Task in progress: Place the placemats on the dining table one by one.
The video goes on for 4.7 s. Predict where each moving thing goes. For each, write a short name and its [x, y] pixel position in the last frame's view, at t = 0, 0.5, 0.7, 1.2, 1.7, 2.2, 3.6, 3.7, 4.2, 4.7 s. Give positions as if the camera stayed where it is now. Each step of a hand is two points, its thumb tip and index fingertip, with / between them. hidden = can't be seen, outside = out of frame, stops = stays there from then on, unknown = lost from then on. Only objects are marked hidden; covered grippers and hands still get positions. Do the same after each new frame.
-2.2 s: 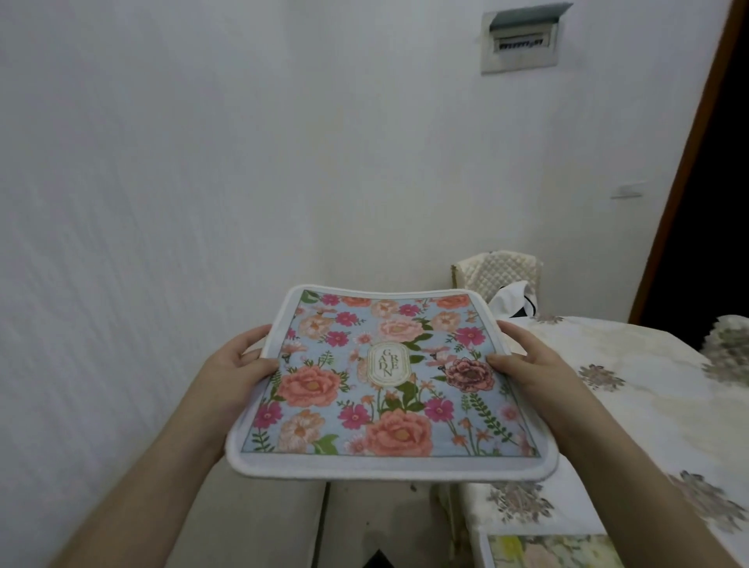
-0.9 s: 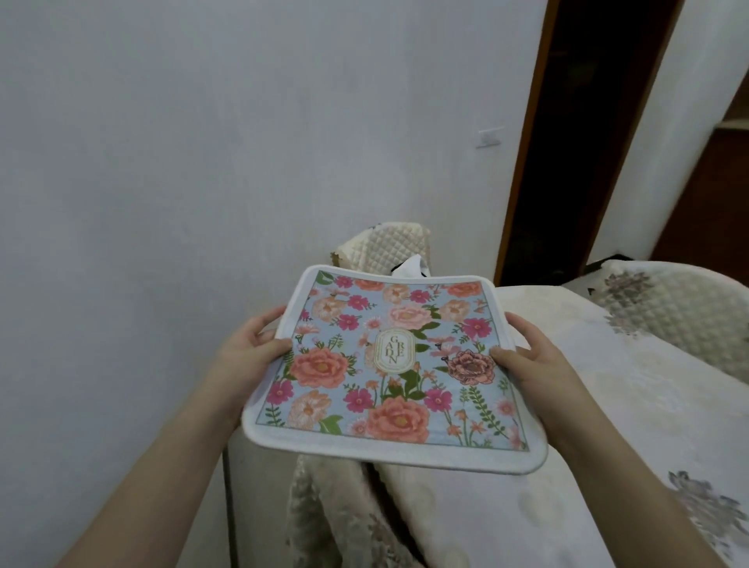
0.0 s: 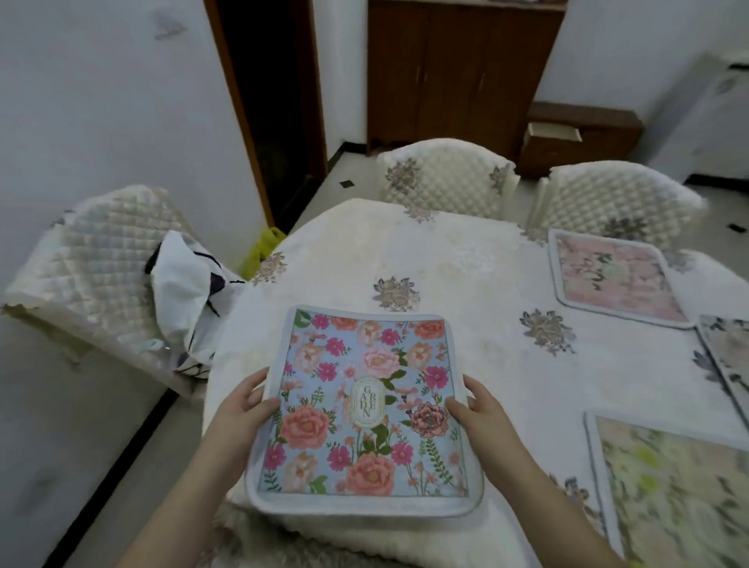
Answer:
blue floral placemat: [367, 402] [404, 439] [406, 444] stops
left hand: [282, 396]/[279, 371] [331, 419]/[337, 403] [336, 424]/[339, 406] [356, 396]/[352, 380] [400, 385]/[402, 362] [359, 382]/[356, 353] [353, 466]/[354, 420] [370, 491]/[371, 441] [334, 510]/[337, 440] [359, 459]/[350, 405]
right hand: [445, 398]/[448, 376] [478, 452]/[483, 435] [485, 463]/[489, 444] [461, 421]/[468, 401] [409, 387]/[418, 368] [471, 396]/[484, 375] [409, 493]/[428, 448] [384, 513]/[403, 455] [447, 539]/[461, 477] [478, 508]/[495, 469]

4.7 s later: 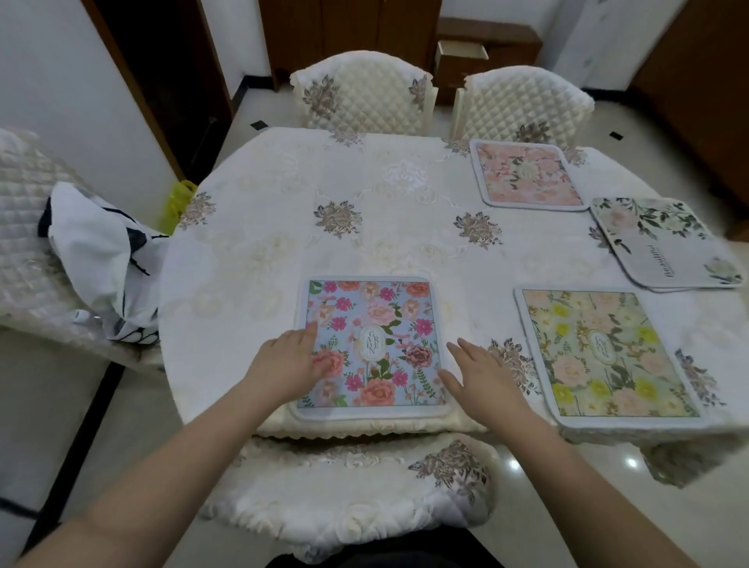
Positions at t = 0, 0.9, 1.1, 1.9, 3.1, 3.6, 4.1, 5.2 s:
left hand: [333, 355]/[315, 314] [638, 374]/[620, 324] [748, 385]/[726, 333] outside outside outside outside outside
right hand: [441, 366]/[450, 337] [676, 406]/[693, 386] outside outside outside outside outside outside

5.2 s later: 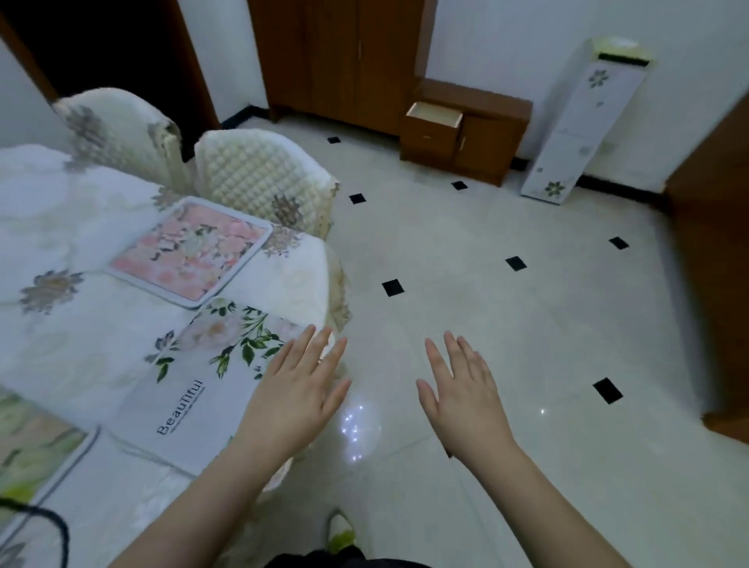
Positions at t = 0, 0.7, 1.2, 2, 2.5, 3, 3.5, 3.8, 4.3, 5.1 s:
white floral 'Beautiful' placemat: [217, 386] [217, 386] [217, 386] [217, 386] [233, 376] [235, 378] [157, 327] [147, 262] [266, 157] [444, 3]
left hand: [343, 376]/[334, 349] [247, 344]/[227, 328] [220, 359]/[195, 366] [239, 414]/[170, 435] [179, 432]/[144, 430] [194, 440]/[164, 445] [52, 410]/outside [8, 316]/outside [169, 159]/[141, 127] outside
right hand: [426, 380]/[436, 353] [283, 296]/[282, 279] [258, 319]/[241, 304] [270, 352]/[247, 322] [251, 316]/[240, 291] [262, 316]/[242, 301] [216, 255]/[197, 231] [222, 188]/[206, 162] [343, 113]/[334, 91] outside

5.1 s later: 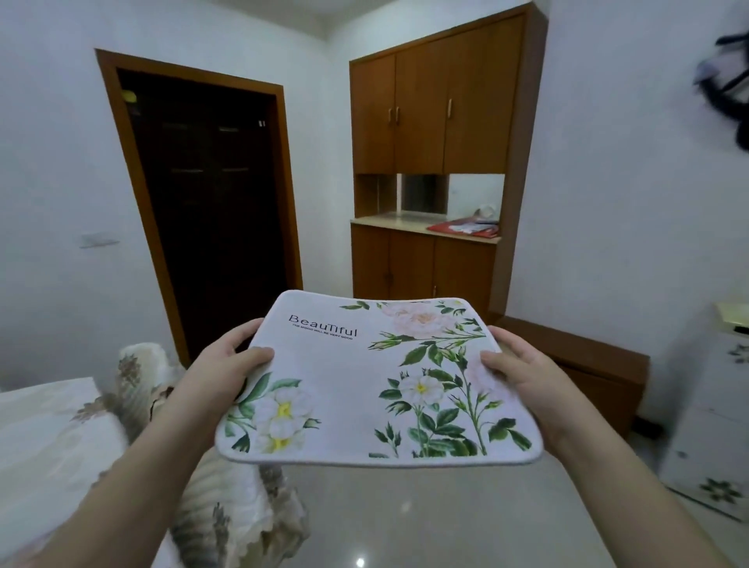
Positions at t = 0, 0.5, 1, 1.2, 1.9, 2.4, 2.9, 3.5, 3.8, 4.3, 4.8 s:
white floral 'Beautiful' placemat: [377, 370] [363, 304] [389, 269] [387, 256] [306, 249] [263, 246] [228, 245] [174, 264] [140, 279] [103, 304] [77, 321]
left hand: [272, 353]/[284, 324] [292, 284]/[302, 268] [338, 257]/[344, 246] [343, 247]/[347, 237] [267, 245]/[267, 234] [225, 244]/[223, 235] [198, 243]/[191, 234] [145, 268]/[137, 256] [111, 283]/[97, 272] [73, 312]/[56, 308] [56, 331]/[41, 332]
right hand: [478, 356]/[478, 329] [431, 291]/[432, 278] [437, 256]/[437, 246] [432, 241]/[431, 233] [342, 232]/[338, 226] [293, 230]/[289, 225] [253, 229]/[249, 224] [196, 248]/[190, 242] [165, 262]/[157, 258] [119, 283]/[108, 279] [84, 300]/[74, 298]

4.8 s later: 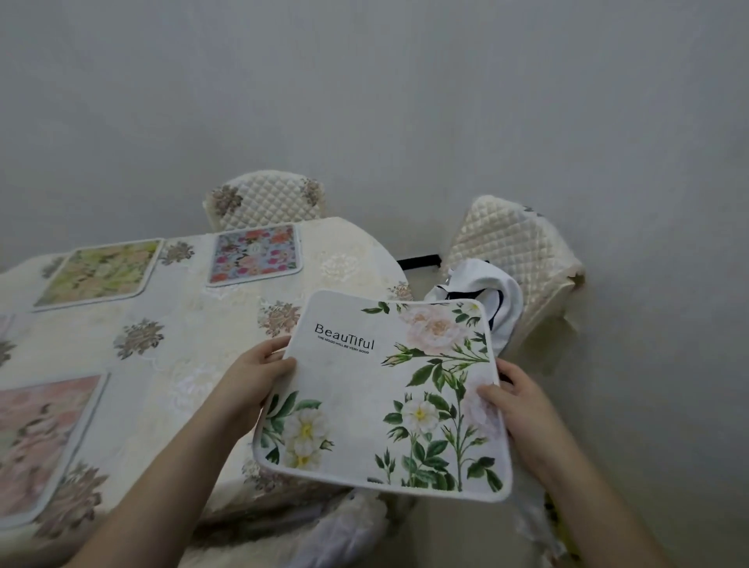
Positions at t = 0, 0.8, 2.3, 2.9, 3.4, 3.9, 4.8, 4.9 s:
white floral 'Beautiful' placemat: [387, 389] [295, 367] [247, 397] stops
left hand: [294, 363]/[301, 342] [216, 370]/[220, 355] [278, 401]/[257, 404] [292, 413]/[261, 416] [250, 433]/[221, 453] [188, 424]/[159, 430] [183, 457]/[148, 472] [210, 435]/[178, 444]
right hand: [477, 386]/[476, 364] [364, 354]/[360, 347] [298, 377]/[293, 382] [292, 356]/[275, 348] [265, 367]/[245, 360] [194, 411]/[168, 407] [220, 365]/[208, 352] [224, 382]/[208, 371]

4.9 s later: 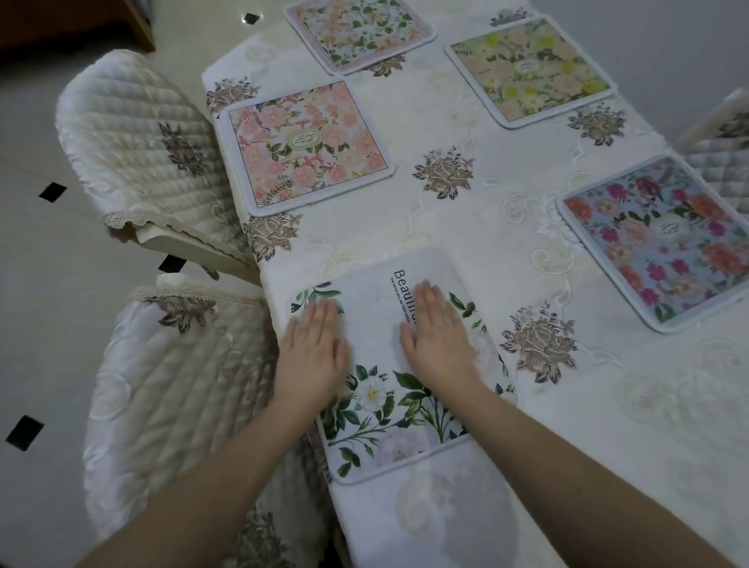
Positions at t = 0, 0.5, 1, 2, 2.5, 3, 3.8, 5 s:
left hand: [340, 338]/[328, 303] [366, 389]/[355, 351] [331, 407]/[303, 371] outside outside outside outside outside
right hand: [406, 321]/[420, 287] [436, 367]/[450, 330] [482, 379]/[503, 346] outside outside outside outside outside

